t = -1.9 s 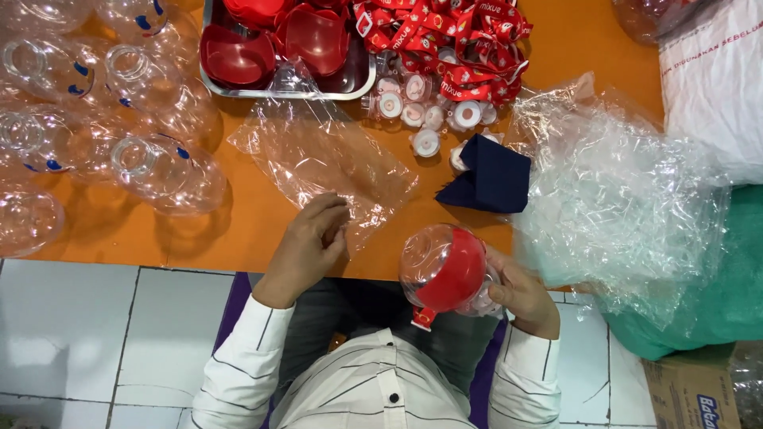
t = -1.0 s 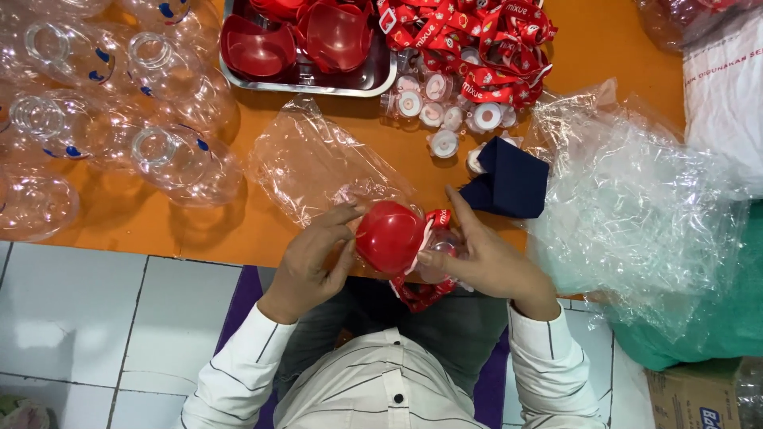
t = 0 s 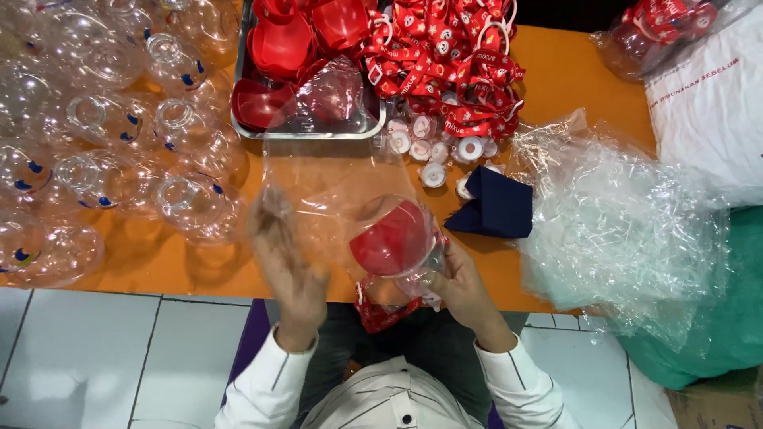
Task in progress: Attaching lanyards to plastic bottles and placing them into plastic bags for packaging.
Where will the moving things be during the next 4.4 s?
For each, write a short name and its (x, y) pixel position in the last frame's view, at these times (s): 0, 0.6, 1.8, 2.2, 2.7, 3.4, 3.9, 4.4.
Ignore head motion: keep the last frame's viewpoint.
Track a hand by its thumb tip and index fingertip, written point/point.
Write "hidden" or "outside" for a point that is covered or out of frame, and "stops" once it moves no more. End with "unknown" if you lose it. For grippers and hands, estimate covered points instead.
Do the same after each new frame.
clear bottle with red holder and lanyard: (399, 247) (414, 222) (402, 224) (387, 224) (379, 223) (371, 225) (375, 225) (388, 217)
clear plastic bag: (337, 173) (359, 166) (363, 190) (353, 194) (363, 208) (365, 225) (377, 233) (381, 232)
left hand: (321, 272)/(273, 199) (404, 264)/(373, 171) (391, 275)/(400, 223) (333, 260)/(366, 181) (308, 308)/(353, 241) (272, 348)/(340, 282) (325, 238)/(409, 186) (327, 230)/(395, 193)
right hand: (420, 268)/(412, 233) (411, 260)/(466, 227) (432, 257)/(435, 225) (412, 264)/(414, 224) (425, 258)/(401, 251) (423, 263)/(400, 281) (421, 265)/(399, 228) (420, 261)/(409, 235)

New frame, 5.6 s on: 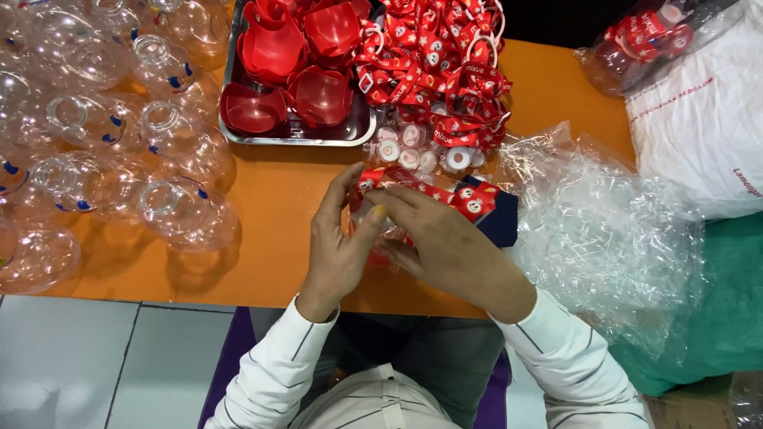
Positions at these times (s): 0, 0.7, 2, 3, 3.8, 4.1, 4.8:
clear bottle with red holder and lanyard: (381, 220) (403, 221) (412, 228) (400, 226) stops
clear plastic bag: (399, 214) (420, 219) (431, 220) (413, 220) stops
left hand: (387, 209)/(366, 163) (386, 192)/(394, 186) (454, 173)/(472, 91) (402, 170)/(413, 150) (399, 202)/(406, 185) (398, 218)/(399, 188) (396, 206)/(380, 205)
right hand: (382, 245)/(366, 204) (482, 176)/(459, 192) (460, 180)/(465, 99) (449, 174)/(444, 168) (427, 145)/(413, 159) (430, 181)/(433, 183) (424, 176)/(410, 153)

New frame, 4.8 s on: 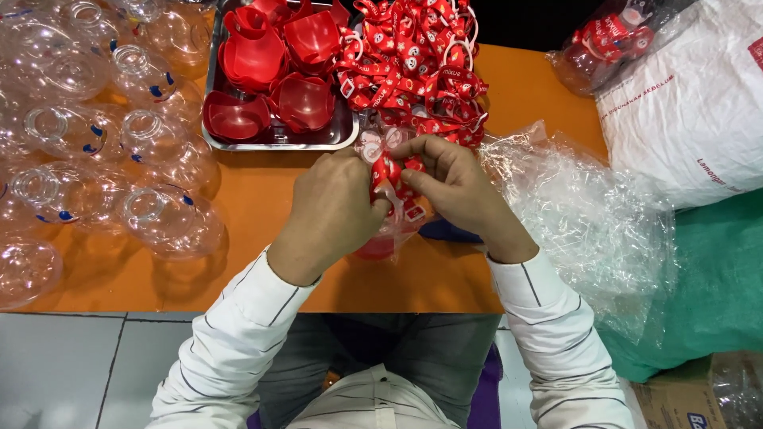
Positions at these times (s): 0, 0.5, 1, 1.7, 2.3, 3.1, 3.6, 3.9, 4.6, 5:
left hand: (376, 203)/(361, 203) (375, 219)/(363, 208) (374, 222)/(362, 204) (378, 229)/(381, 228) (372, 228)/(366, 205) (361, 234)/(367, 236) (366, 238)/(377, 237) (361, 242)/(366, 232) (355, 246)/(376, 207) (362, 225)/(353, 226)
right hand: (401, 171)/(387, 150) (395, 187)/(388, 188) (414, 209)/(404, 189) (409, 180)/(386, 154) (394, 213)/(392, 181) (388, 215)/(377, 203) (375, 224)/(359, 217) (376, 230)/(360, 213) (379, 239)/(382, 227) (387, 247)/(396, 235)

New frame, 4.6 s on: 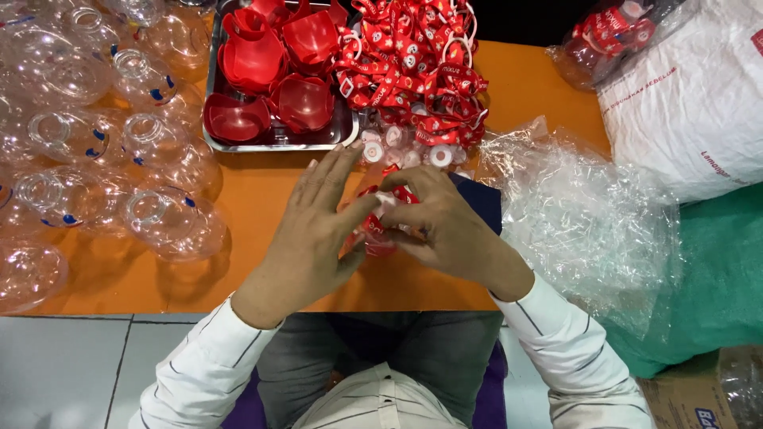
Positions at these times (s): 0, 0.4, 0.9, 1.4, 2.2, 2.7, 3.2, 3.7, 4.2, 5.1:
clear plastic bag: (380, 217) (384, 214) (385, 214) (380, 215) (381, 219) (383, 213) (380, 211) (391, 212) (395, 213) (397, 210)
left hand: (357, 243)/(376, 204) (363, 222)/(355, 223) (363, 232)/(359, 239) (372, 240)/(375, 242) (355, 248)/(343, 231) (361, 211)/(358, 207) (375, 221)/(346, 223) (368, 242)/(349, 222) (379, 256)/(371, 238) (395, 219)/(394, 221)
right hand: (380, 235)/(383, 224) (388, 244)/(397, 231) (402, 222)/(400, 214) (381, 258)/(380, 246) (393, 248)/(394, 239) (382, 230)/(382, 212) (390, 228)/(387, 198) (460, 231)/(462, 218) (434, 225)/(436, 212) (430, 217)/(430, 206)

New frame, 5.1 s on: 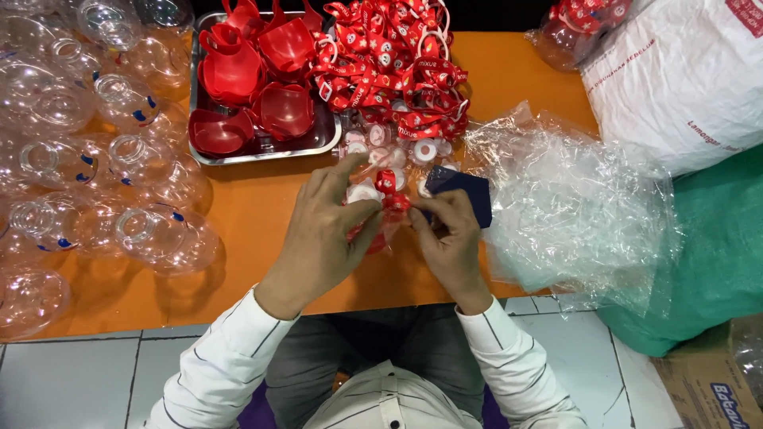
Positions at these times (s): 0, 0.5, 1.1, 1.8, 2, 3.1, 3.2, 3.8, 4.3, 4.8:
clear bottle with red holder and lanyard: (368, 211) (369, 212) (364, 212) (368, 212) (365, 209) (369, 209) (367, 210) (344, 218) (340, 213) (337, 216)
clear plastic bag: (377, 207) (376, 208) (371, 204) (374, 207) (371, 208) (374, 210) (371, 212) (344, 221) (337, 213) (328, 215)
left hand: (374, 215)/(372, 218) (369, 197)/(374, 192) (385, 221)/(326, 157) (376, 233)/(345, 149) (369, 221)/(359, 164) (354, 203)/(366, 205) (352, 210)/(360, 202) (355, 219)/(335, 184) (324, 228)/(304, 167) (255, 223)/(195, 170)
right hand: (411, 211)/(411, 201) (403, 202)/(408, 187) (408, 174)/(418, 160) (401, 206)/(425, 180) (397, 207)/(406, 193) (403, 214)/(402, 228) (394, 226)/(392, 234) (371, 266)/(365, 247) (348, 223)/(354, 143) (356, 219)/(379, 143)

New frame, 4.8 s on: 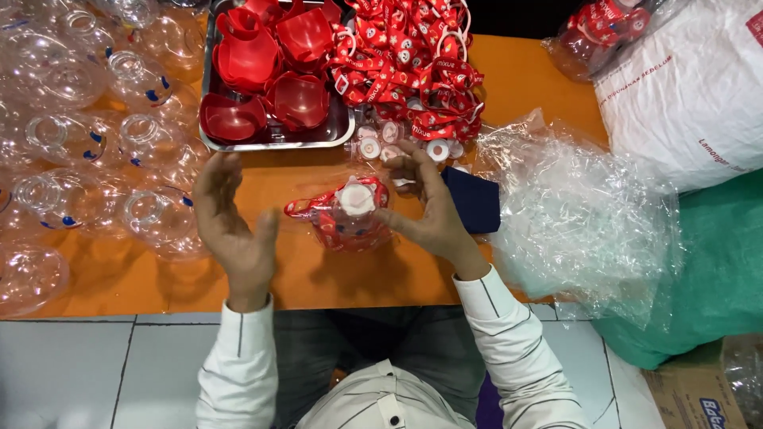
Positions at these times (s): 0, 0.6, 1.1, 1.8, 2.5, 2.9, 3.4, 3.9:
clear bottle with red holder and lanyard: (354, 212) (350, 225) (330, 224) (328, 206) (349, 204) (359, 216) (365, 218) (367, 213)
clear plastic bag: (346, 211) (337, 215) (320, 216) (323, 196) (344, 192) (354, 212) (365, 216) (365, 200)
left hand: (277, 215)/(218, 157) (286, 203)/(292, 199) (294, 207)/(311, 180) (307, 167)/(318, 160) (302, 163)/(318, 157) (285, 227)/(284, 158) (378, 223)/(347, 185) (363, 190)/(348, 177)
right hand: (374, 216)/(400, 141) (340, 224)/(345, 206) (321, 267)/(328, 232) (318, 255)/(338, 220) (365, 205)/(356, 184) (362, 239)/(380, 159) (397, 206)/(381, 215) (405, 209)/(387, 196)

